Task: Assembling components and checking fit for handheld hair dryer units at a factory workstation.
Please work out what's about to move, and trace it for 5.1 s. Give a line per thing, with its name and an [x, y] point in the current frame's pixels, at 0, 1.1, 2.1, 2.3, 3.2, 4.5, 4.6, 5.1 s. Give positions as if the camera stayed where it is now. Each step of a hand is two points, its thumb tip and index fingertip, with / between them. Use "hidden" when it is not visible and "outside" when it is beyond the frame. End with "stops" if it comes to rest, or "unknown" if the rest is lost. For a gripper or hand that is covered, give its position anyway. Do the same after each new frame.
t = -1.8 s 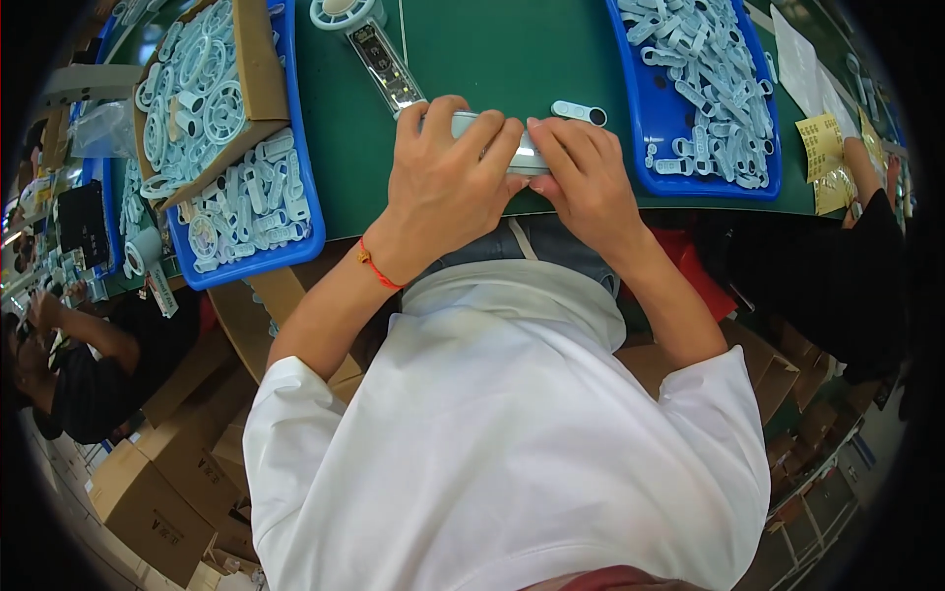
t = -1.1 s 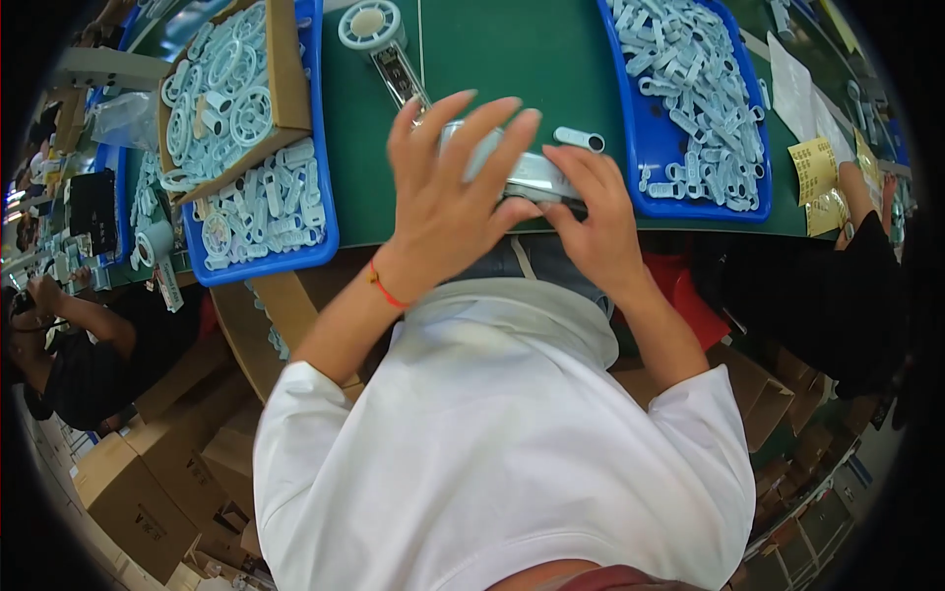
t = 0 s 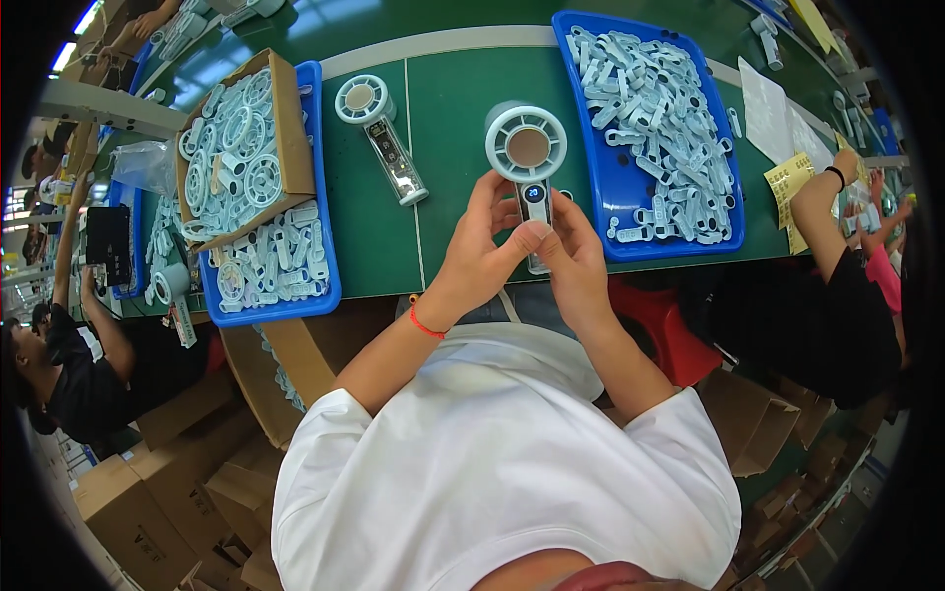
light blue handheld dryer unit: [530, 174] outside outside hidden hidden hidden hidden hidden
light blue handheld dryer unit: hidden outside [289, 16] [288, 39] [435, 191] [513, 182] stops
small light blue handle cover: hidden hidden [621, 123] [632, 150] [661, 190] [530, 226] stops
left hand: [542, 228]/[520, 170] outside outside [331, 56]/[344, 24] [464, 220]/[456, 191] [544, 267]/[494, 175] [545, 264]/[494, 177] [527, 246]/[495, 187]
right hand: [537, 225]/[538, 188] [653, 160]/[649, 138] [619, 134]/[616, 112] [627, 159]/[632, 137] [656, 182]/[651, 160] [536, 228]/[539, 201] [536, 228]/[540, 205] [532, 225]/[539, 212]

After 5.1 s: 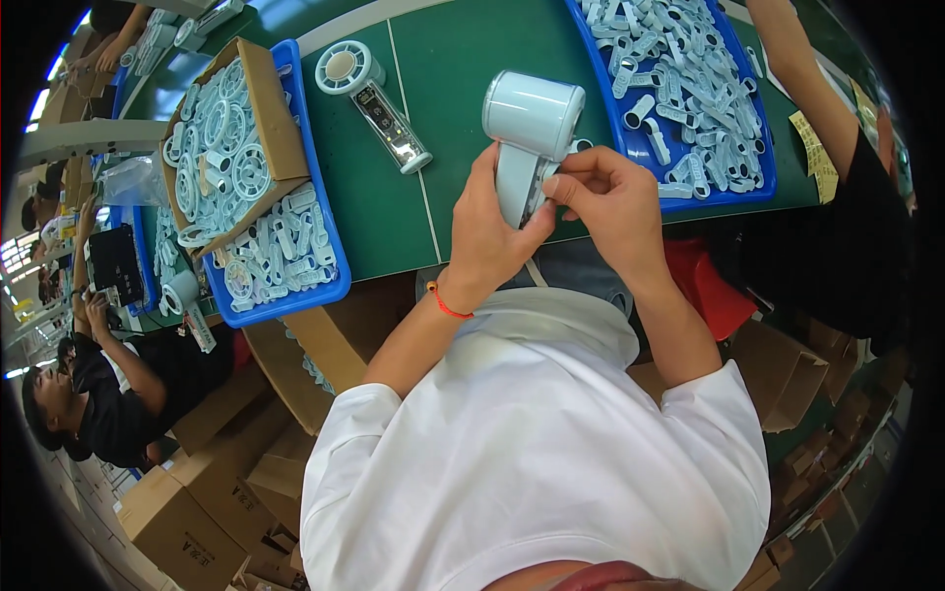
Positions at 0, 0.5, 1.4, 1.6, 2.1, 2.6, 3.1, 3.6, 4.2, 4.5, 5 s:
light blue handheld dryer unit: [527, 143] [546, 156] [500, 172] [519, 212] [522, 206] [528, 209] [529, 207] [538, 141] [517, 152] [486, 17] outside
small light blue handle cover: [543, 186] [547, 191] hidden hidden hidden hidden hidden [554, 182] [527, 195] [493, 54] hidden
left hand: [547, 205]/[505, 143] [552, 209]/[542, 178] [537, 290]/[531, 287] [539, 244]/[524, 178] [536, 234]/[528, 192] [535, 236]/[532, 193] [539, 235]/[530, 185] [536, 213]/[506, 141] [532, 224]/[497, 153] [536, 58]/[496, 31] outside
right hand: [550, 182]/[556, 167] [548, 176]/[530, 153] [507, 207]/[500, 156] [539, 229]/[517, 176] [566, 233]/[543, 186] [575, 228]/[550, 186] [569, 231]/[545, 185] [550, 203]/[538, 158] [523, 229]/[522, 168] [640, 131]/[620, 100] [653, 134]/[649, 114]

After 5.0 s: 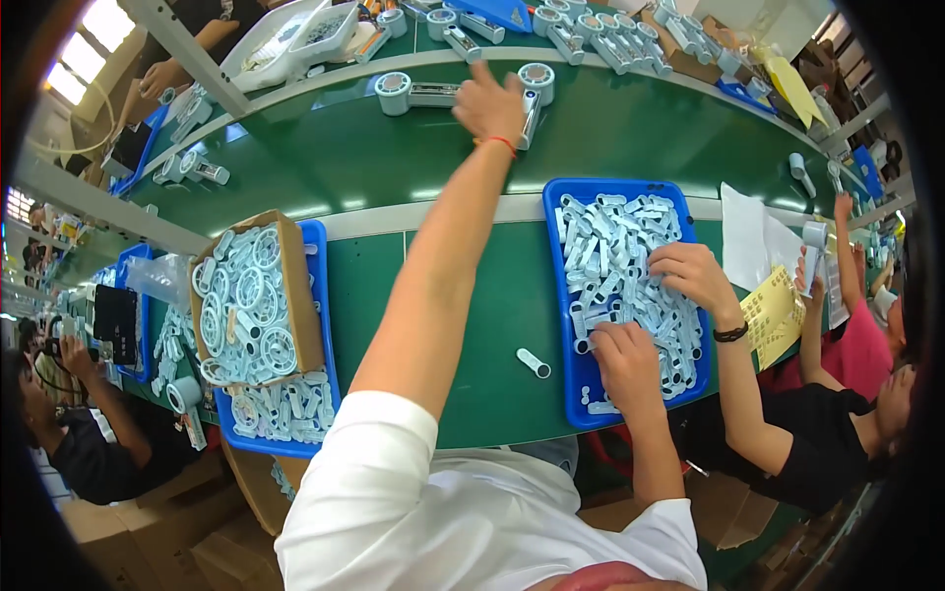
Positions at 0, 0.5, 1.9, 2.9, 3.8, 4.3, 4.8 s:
light blue handheld dryer unit: [413, 93] hidden [476, 361] [529, 408] [458, 385] stops
small light blue handle cover: hidden [549, 359] [490, 406] hidden hidden hidden hidden
left hand: [509, 85]/[470, 75] [402, 69]/[397, 65] [495, 421]/[458, 366] [441, 400]/[438, 385] [469, 409]/[470, 386] stops
right hand: [595, 351]/[594, 338] [545, 363]/[532, 329] [490, 410]/[500, 393] [480, 421]/[499, 398] [490, 409]/[480, 377] stops

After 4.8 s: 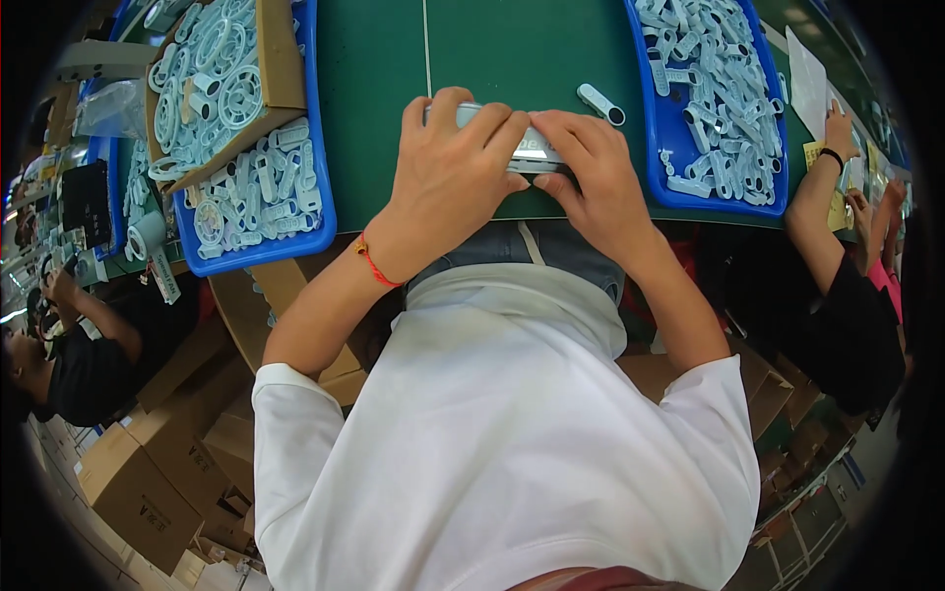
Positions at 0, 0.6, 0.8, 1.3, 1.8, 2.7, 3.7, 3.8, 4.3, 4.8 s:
light blue handheld dryer unit: [502, 139] [535, 109] [519, 103] [553, 68] outside outside hidden hidden hidden hidden
light blue handheld dryer unit: hidden hidden hidden hidden outside [514, 14] [542, 93] [548, 96] [562, 103] [674, 178]
small light blue handle cover: hidden [559, 148] [541, 159] [564, 115] hidden hidden hidden hidden hidden hidden
small light blue handle cover: hidden hidden hidden hidden hidden [601, 98] [563, 144] [563, 146] [560, 148] hidden
left hand: [509, 170]/[524, 121] [513, 157]/[472, 79] [559, 167]/[517, 81] [598, 116]/[570, 53] outside [550, 72]/[516, 10] [564, 174]/[524, 86] [562, 173]/[525, 87] [561, 178]/[535, 102] [457, 158]/[464, 144]
right hand: [544, 174]/[538, 117] [559, 168]/[540, 125] [552, 169]/[549, 114] [593, 143]/[604, 88] [703, 146]/[701, 112] [611, 98]/[596, 64] [563, 149]/[576, 137] [563, 149]/[576, 140] [543, 163]/[538, 101] [530, 129]/[552, 106]

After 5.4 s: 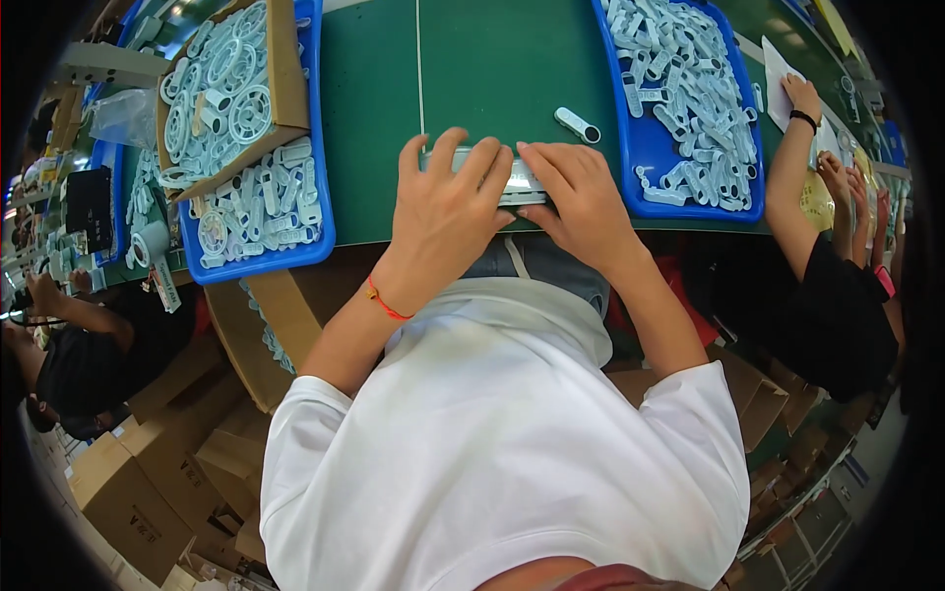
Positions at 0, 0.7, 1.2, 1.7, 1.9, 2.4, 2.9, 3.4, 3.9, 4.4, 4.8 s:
light blue handheld dryer unit: [499, 176] [495, 169] [513, 106] outside outside outside outside outside hidden hidden hidden
light blue handheld dryer unit: outside outside outside outside outside outside outside [414, 122] [443, 118] [495, 113] [515, 114]
light blue handheld dryer unit: outside outside outside outside outside outside [539, 9] stops
small light blue handle cover: hidden hidden hidden hidden hidden hidden hidden [694, 52] [538, 177] [534, 162] [531, 164]
left hand: [501, 205]/[509, 153] [507, 192]/[469, 113] [549, 167]/[521, 101] outside outside outside outside [452, 171]/[445, 131] [476, 167]/[451, 125] [524, 182]/[487, 107] [543, 197]/[486, 113]
right hand: [532, 208]/[521, 149] [535, 203]/[536, 144] [542, 162]/[533, 118] outside outside outside [647, 4]/outside [680, 62]/[675, 39] [543, 197]/[529, 178] [539, 171]/[537, 145] [536, 165]/[541, 153]

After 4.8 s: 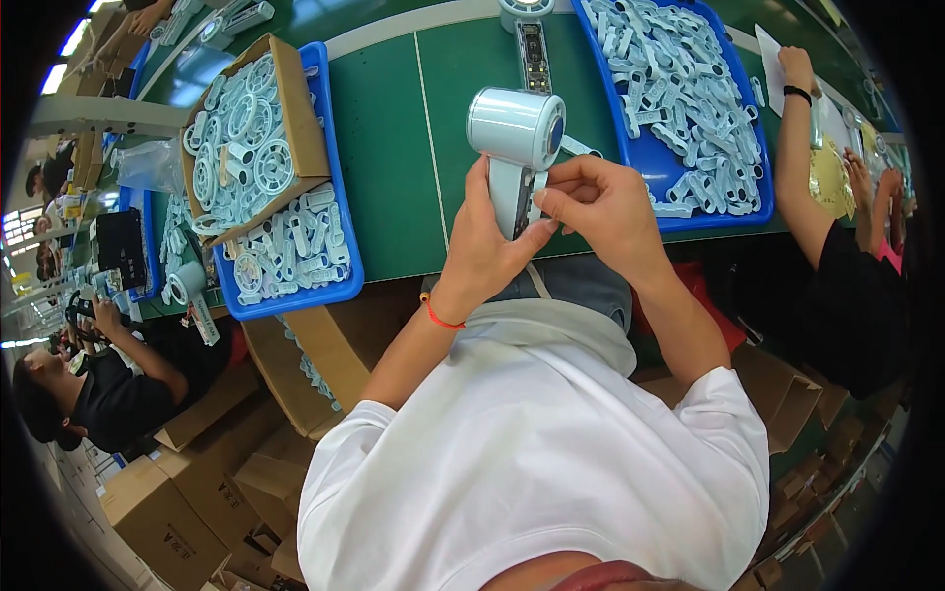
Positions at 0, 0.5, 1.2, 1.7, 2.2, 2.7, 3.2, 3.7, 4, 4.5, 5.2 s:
light blue handheld dryer unit: [515, 152] [533, 156] [551, 156] [547, 151] [546, 150] [589, 185] [501, 195] [504, 192] [527, 144] outside outside
small light blue handle cover: [537, 195] [544, 199] [557, 200] [561, 195] [549, 184] hidden hidden hidden [552, 180] hidden hidden
left hand: [553, 225]/[492, 149] [552, 230]/[518, 171] [559, 236]/[515, 149] [562, 227]/[520, 157] [551, 217]/[529, 162] [483, 196]/[475, 172] [519, 224]/[510, 178] [520, 218]/[515, 173] [500, 205]/[462, 144] outside/[472, 2] outside
right hand: [541, 197]/[546, 183] [545, 195]/[543, 189] [554, 191]/[569, 207] [563, 186]/[577, 211] [552, 184]/[553, 190] [531, 188]/[531, 170] [551, 220]/[529, 160] [547, 214]/[532, 167] [550, 206]/[544, 161] [574, 35]/[588, 4] outside

